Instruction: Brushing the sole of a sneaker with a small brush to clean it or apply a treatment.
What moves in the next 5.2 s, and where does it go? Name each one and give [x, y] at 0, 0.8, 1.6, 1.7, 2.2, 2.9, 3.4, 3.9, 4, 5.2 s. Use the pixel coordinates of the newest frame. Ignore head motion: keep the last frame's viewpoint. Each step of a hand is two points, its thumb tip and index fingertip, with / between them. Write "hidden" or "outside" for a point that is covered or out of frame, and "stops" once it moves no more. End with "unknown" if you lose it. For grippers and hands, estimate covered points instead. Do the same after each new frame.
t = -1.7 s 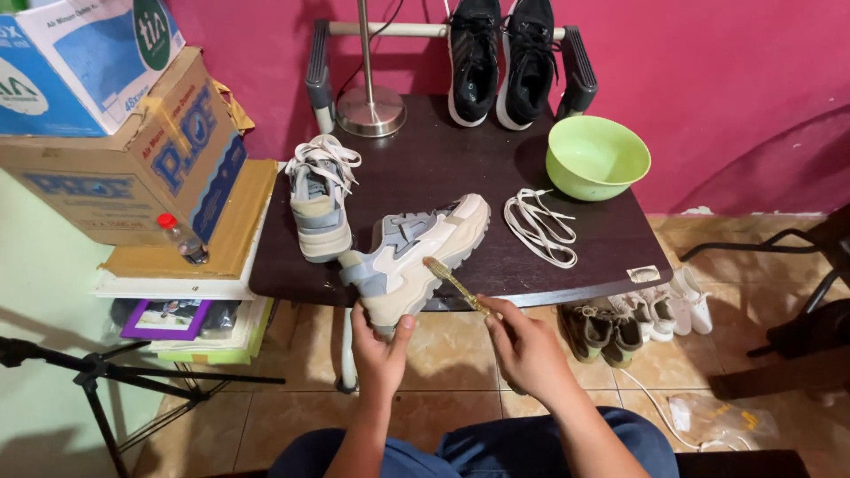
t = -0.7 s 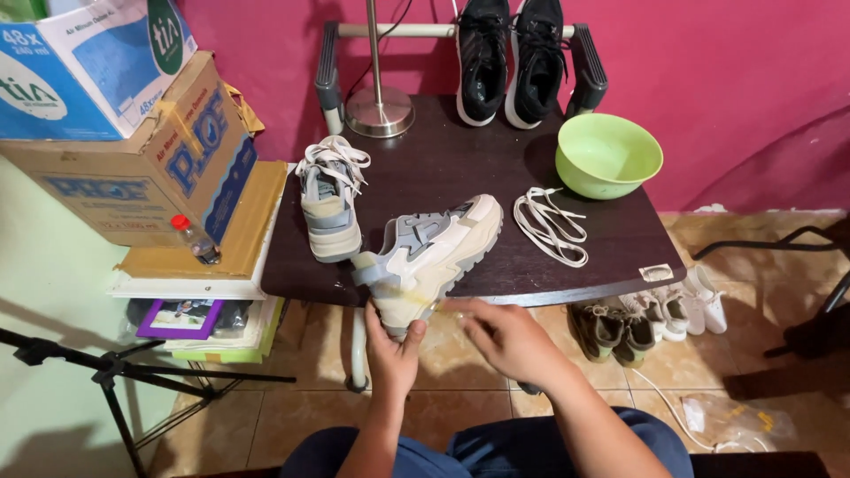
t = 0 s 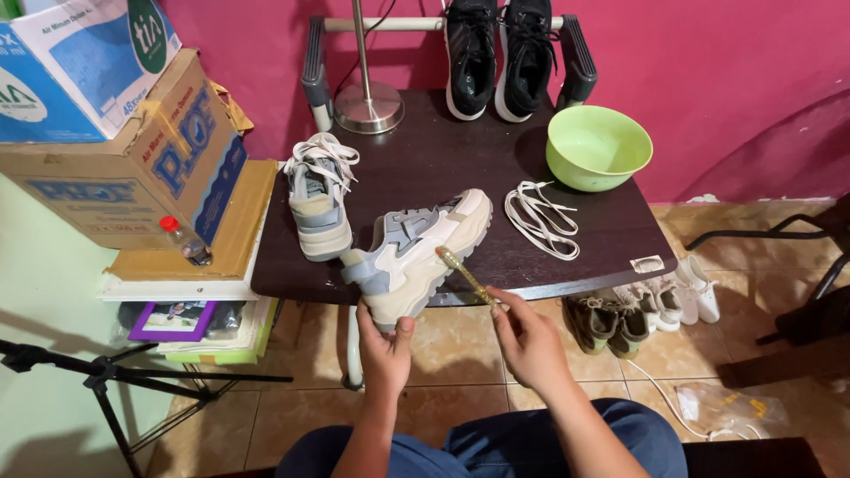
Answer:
unlaced gray and beige sneaker: [417, 258] [413, 255] [420, 258] [428, 260] [441, 267] [460, 271] [462, 271] [461, 272] [453, 268] [430, 260]
yellow toothbrush: [477, 285] [471, 294] [444, 328] [469, 305] [483, 317] [503, 337] [500, 341] [494, 339] [501, 341] [458, 316]
left hand: [405, 320]/[369, 292] [398, 318]/[363, 297] [412, 323]/[367, 293] [419, 323]/[372, 286] [438, 336]/[381, 288] [474, 344]/[409, 289] [475, 346]/[410, 291] [471, 345]/[408, 289] [462, 336]/[399, 286] [429, 324]/[371, 283]
right hand: [496, 314]/[486, 292] [498, 322]/[484, 300] [477, 355]/[457, 336] [493, 333]/[482, 313] [505, 339]/[495, 317] [523, 354]/[514, 335] [522, 365]/[518, 342] [521, 363]/[512, 339] [524, 363]/[516, 340] [485, 334]/[475, 316]

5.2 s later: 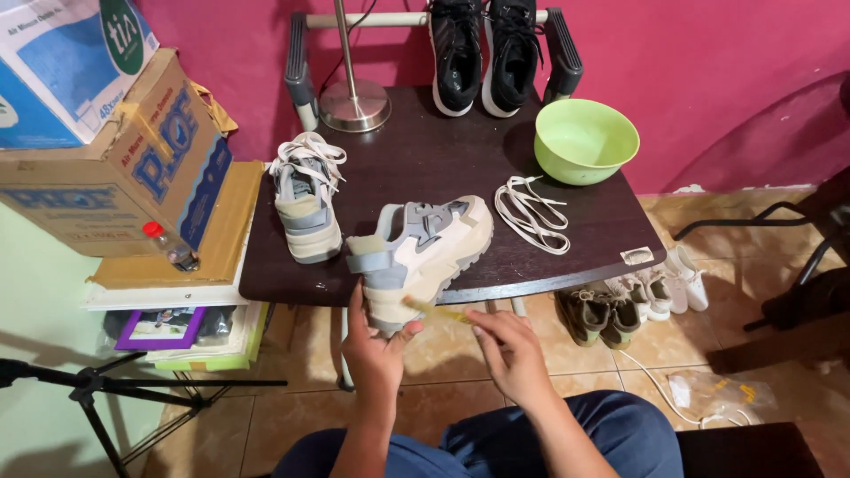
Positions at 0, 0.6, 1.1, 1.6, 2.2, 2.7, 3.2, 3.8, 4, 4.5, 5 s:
unlaced gray and beige sneaker: [420, 259] [418, 260] [420, 261] [429, 259] [445, 263] [445, 262] [443, 262] [435, 252] [432, 254] [440, 259] [394, 283]
yellow toothbrush: [449, 315] [445, 294] [457, 287] [469, 276] [482, 327] [503, 312] [473, 330] [534, 303] [525, 305] [496, 312] [518, 323]
left hand: [420, 324]/[361, 284] [412, 327]/[357, 285] [415, 332]/[358, 288] [421, 329]/[368, 282] [433, 333]/[367, 288] [431, 333]/[400, 297] [430, 331]/[365, 289] [402, 309]/[348, 281] [413, 314]/[352, 282] [439, 319]/[374, 279] [366, 355]/[396, 361]
right hand: [477, 331]/[466, 314] [486, 304]/[467, 289] [488, 297]/[471, 284] [495, 295]/[482, 277] [499, 353]/[493, 339] [513, 343]/[513, 319] [484, 357]/[482, 335] [534, 349]/[536, 331] [525, 349]/[537, 323] [500, 350]/[486, 341] [501, 362]/[499, 369]

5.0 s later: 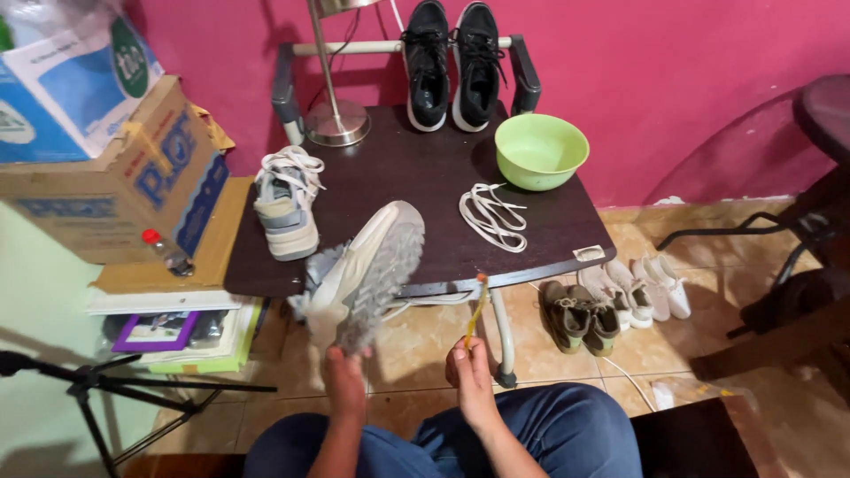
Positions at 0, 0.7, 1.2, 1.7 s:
unlaced gray and beige sneaker: [365, 279] [439, 306] [440, 308] [426, 328]
yellow toothbrush: [475, 313] [529, 294] [533, 298] [508, 287]
left hand: [336, 345]/[366, 352] [387, 363]/[429, 350] [427, 377]/[371, 326] [431, 369]/[391, 302]
right hand: [459, 349]/[458, 356] [461, 321]/[491, 311] [475, 320]/[494, 327] [457, 324]/[478, 325]

